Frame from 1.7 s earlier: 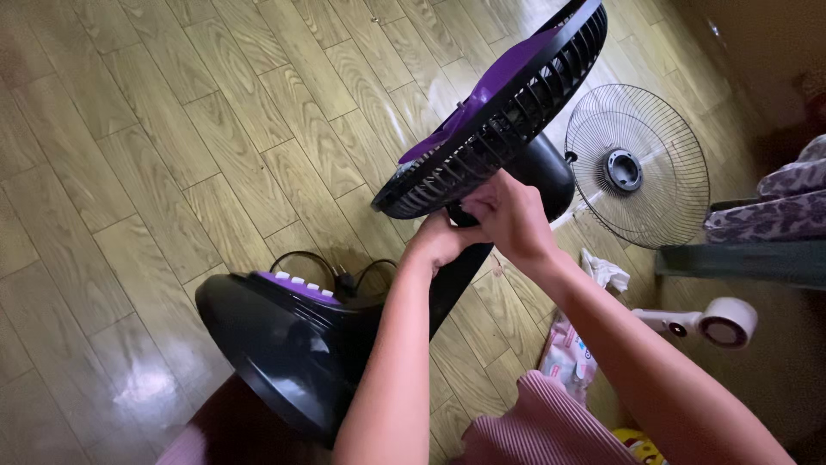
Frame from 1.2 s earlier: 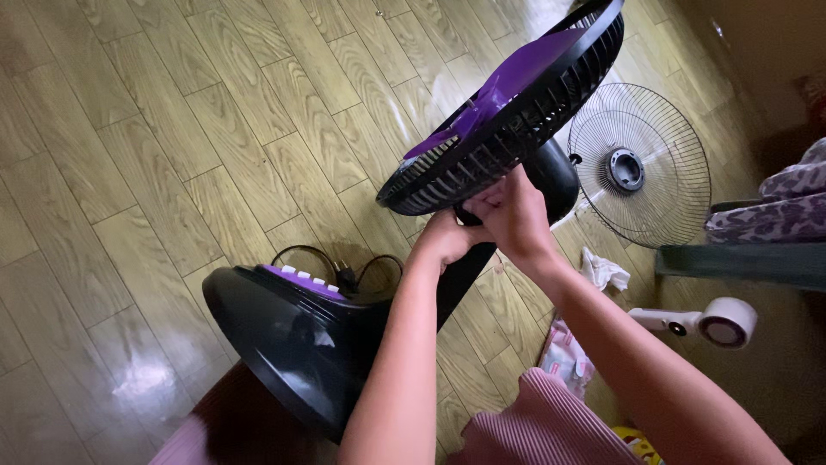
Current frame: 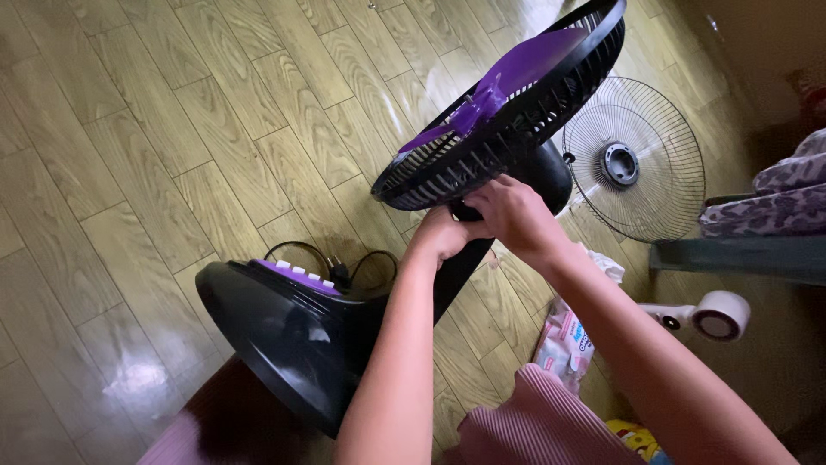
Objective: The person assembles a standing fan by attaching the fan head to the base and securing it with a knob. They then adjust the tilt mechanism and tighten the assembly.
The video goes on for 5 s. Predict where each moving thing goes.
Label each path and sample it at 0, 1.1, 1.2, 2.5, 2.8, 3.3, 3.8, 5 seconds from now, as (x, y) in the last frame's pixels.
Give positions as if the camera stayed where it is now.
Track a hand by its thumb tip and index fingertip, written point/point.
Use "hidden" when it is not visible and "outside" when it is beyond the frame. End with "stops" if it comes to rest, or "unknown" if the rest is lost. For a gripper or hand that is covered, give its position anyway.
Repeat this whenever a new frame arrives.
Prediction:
black fan with purple blades: (449, 225) (451, 227) (449, 227) (449, 228) (448, 229) (437, 245) (435, 237) (462, 229)
small black-handled screwdriver: hidden hidden hidden hidden hidden (561, 258) (587, 239) (497, 208)
left hand: (497, 233)/(485, 193) (496, 235)/(482, 199) (497, 236)/(483, 200) (491, 236)/(480, 206) (493, 239)/(484, 204) (468, 256)/(441, 222) (469, 247)/(434, 211) (499, 235)/(499, 224)
right hand: (475, 212)/(471, 203) (466, 206)/(474, 199) (466, 205)/(475, 199) (481, 210)/(470, 207) (483, 214)/(467, 210) (578, 192)/(579, 189) (581, 236)/(587, 232) (495, 214)/(497, 202)

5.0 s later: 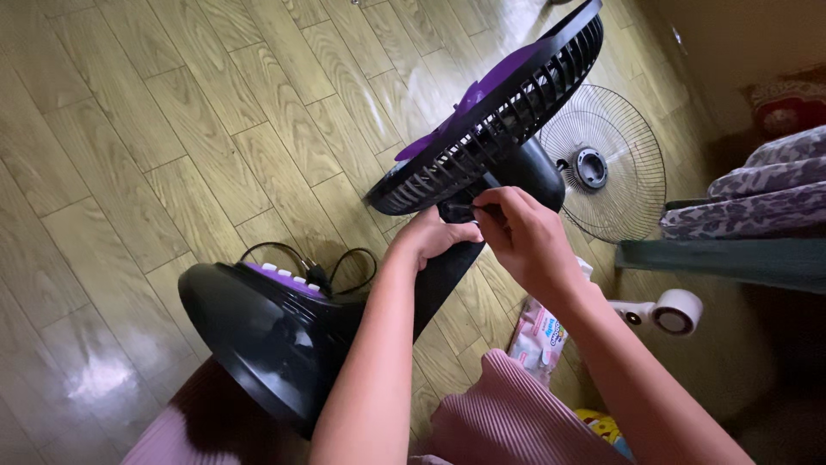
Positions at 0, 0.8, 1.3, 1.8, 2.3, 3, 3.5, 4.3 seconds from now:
right hand: (478, 214)/(482, 203) (475, 214)/(477, 201) (476, 216)/(476, 201) (468, 214)/(487, 207) (468, 210)/(510, 223) (475, 215)/(503, 214) (486, 210)/(529, 216) (484, 216)/(509, 208)

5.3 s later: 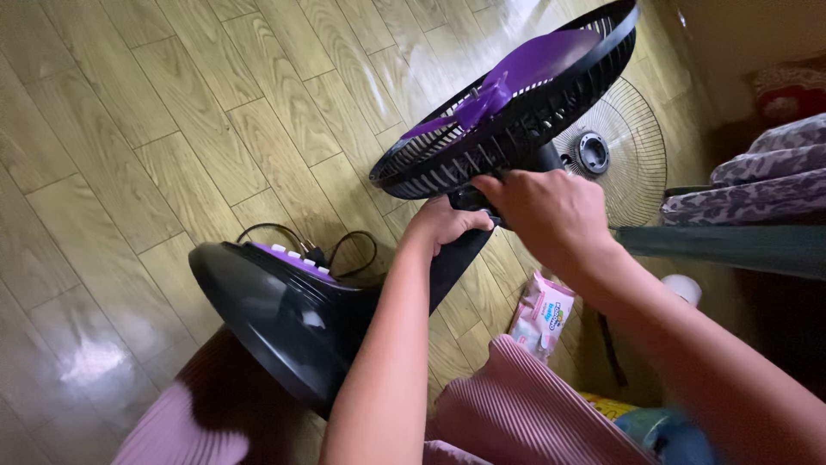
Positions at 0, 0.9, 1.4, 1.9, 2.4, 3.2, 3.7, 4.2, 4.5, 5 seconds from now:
right hand: (486, 195)/(520, 211) (492, 196)/(508, 190) (487, 188)/(509, 208) (509, 187)/(518, 173) (509, 205)/(501, 178) (484, 198)/(510, 204) (497, 191)/(522, 188) (517, 207)/(514, 183) (510, 197)/(526, 189) (501, 190)/(530, 209)

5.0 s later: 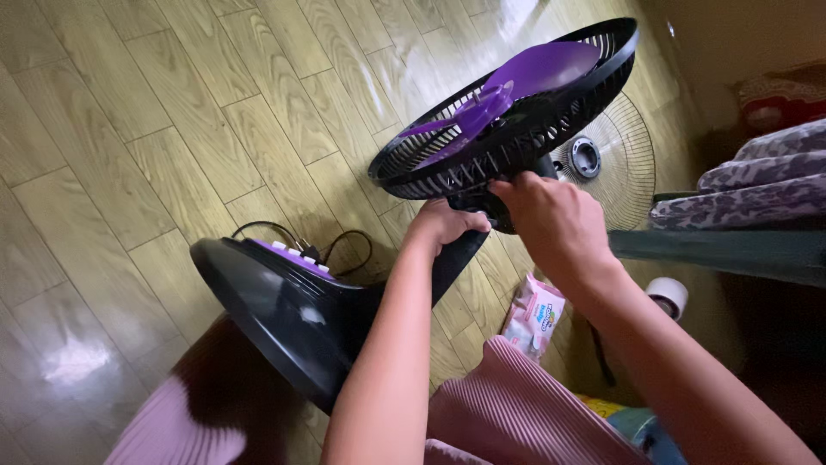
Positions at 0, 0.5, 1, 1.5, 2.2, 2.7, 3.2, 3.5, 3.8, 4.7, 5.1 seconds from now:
black fan with purple blades: (447, 214) (446, 214) (443, 214) (450, 216) (452, 222) (450, 217) (451, 213) (429, 213) (430, 224) (408, 192) (409, 192)
small black-handled screwdriver: (497, 196) (494, 201) hidden hidden hidden (492, 222) (510, 236) (503, 228) (496, 220) (473, 190) (460, 178)
left hand: (483, 226)/(477, 213) (483, 227)/(473, 213) (480, 229)/(468, 219) (484, 233)/(472, 214) (487, 231)/(469, 215) (487, 226)/(474, 215) (492, 217)/(472, 189) (466, 223)/(455, 200) (468, 243)/(448, 198) (441, 217)/(439, 185) (446, 216)/(445, 176)
right hand: (497, 188)/(526, 207) (506, 211)/(505, 203) (503, 204)/(512, 188) (517, 228)/(514, 209) (506, 198)/(522, 224) (493, 223)/(495, 212) (509, 256)/(518, 224) (481, 253)/(483, 240) (446, 243)/(446, 228) (488, 214)/(482, 189) (478, 200)/(469, 174)

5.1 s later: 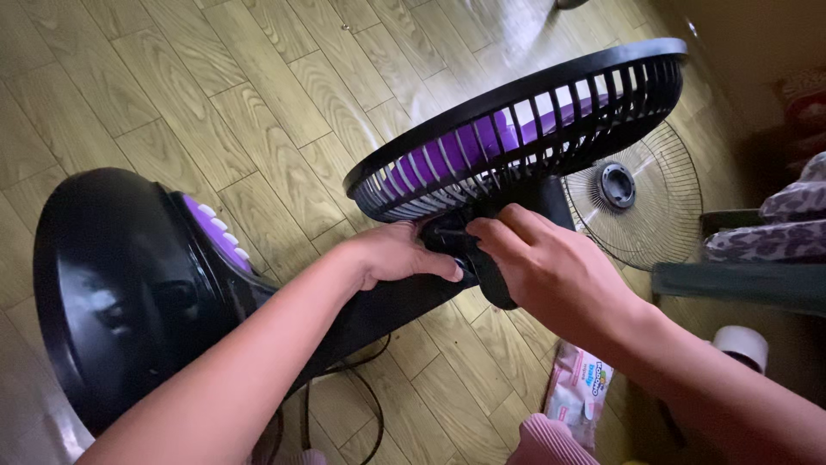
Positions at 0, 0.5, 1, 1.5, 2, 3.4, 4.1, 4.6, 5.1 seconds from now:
black fan with purple blades: (413, 251) (420, 254) (434, 257) (429, 259) (420, 264) (426, 265) stops
small black-handled screwdriver: (467, 234) (465, 233) (478, 246) (496, 247) (496, 267) hidden hidden hidden hidden
left hand: (459, 278)/(456, 225) (457, 283)/(454, 248) (481, 283)/(468, 245) (486, 283)/(480, 249) (464, 294)/(461, 247) (468, 293)/(461, 248) (468, 293)/(460, 254) (467, 290)/(455, 249) (463, 283)/(442, 245)
right hand: (495, 259)/(477, 228) (495, 247)/(498, 237) (494, 266)/(509, 256) (508, 240)/(513, 265) (505, 286)/(514, 260) (515, 293)/(516, 275) (519, 291)/(515, 266) (484, 278)/(507, 269) (484, 250)/(493, 276)

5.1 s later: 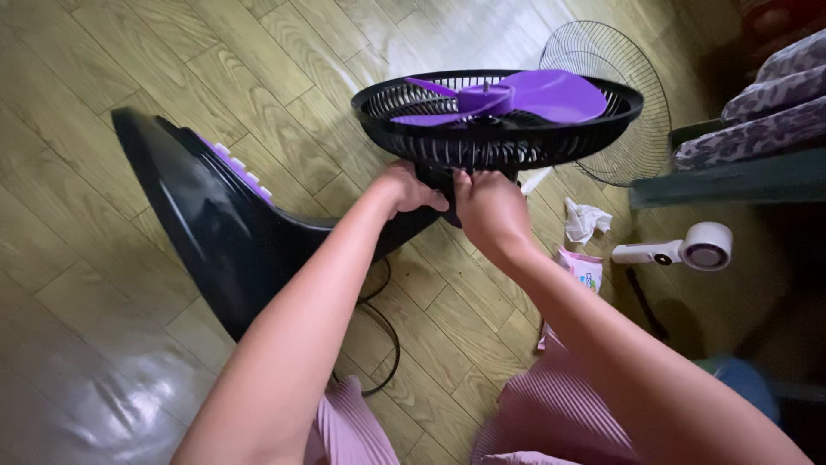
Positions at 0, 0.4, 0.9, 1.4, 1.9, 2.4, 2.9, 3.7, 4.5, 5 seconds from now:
small black-handled screwdriver: hidden (460, 188) (465, 164) (449, 145) (456, 161) (462, 173) (473, 179) (461, 174) (455, 176) (452, 178)
left hand: (443, 209)/(423, 182) (439, 209)/(412, 180) (443, 206)/(435, 180) (452, 199)/(436, 167) (452, 206)/(443, 174) (454, 203)/(436, 159) (443, 213)/(422, 170) (443, 209)/(413, 166) (444, 205)/(411, 159) (436, 209)/(408, 168)
right hand: (456, 170)/(467, 195) (469, 180)/(463, 201) (473, 168)/(488, 174) (466, 154)/(475, 149) (429, 160)/(455, 178) (471, 163)/(469, 192) (478, 180)/(485, 199) (486, 191)/(476, 165) (448, 166)/(458, 191) (460, 177)/(463, 209)

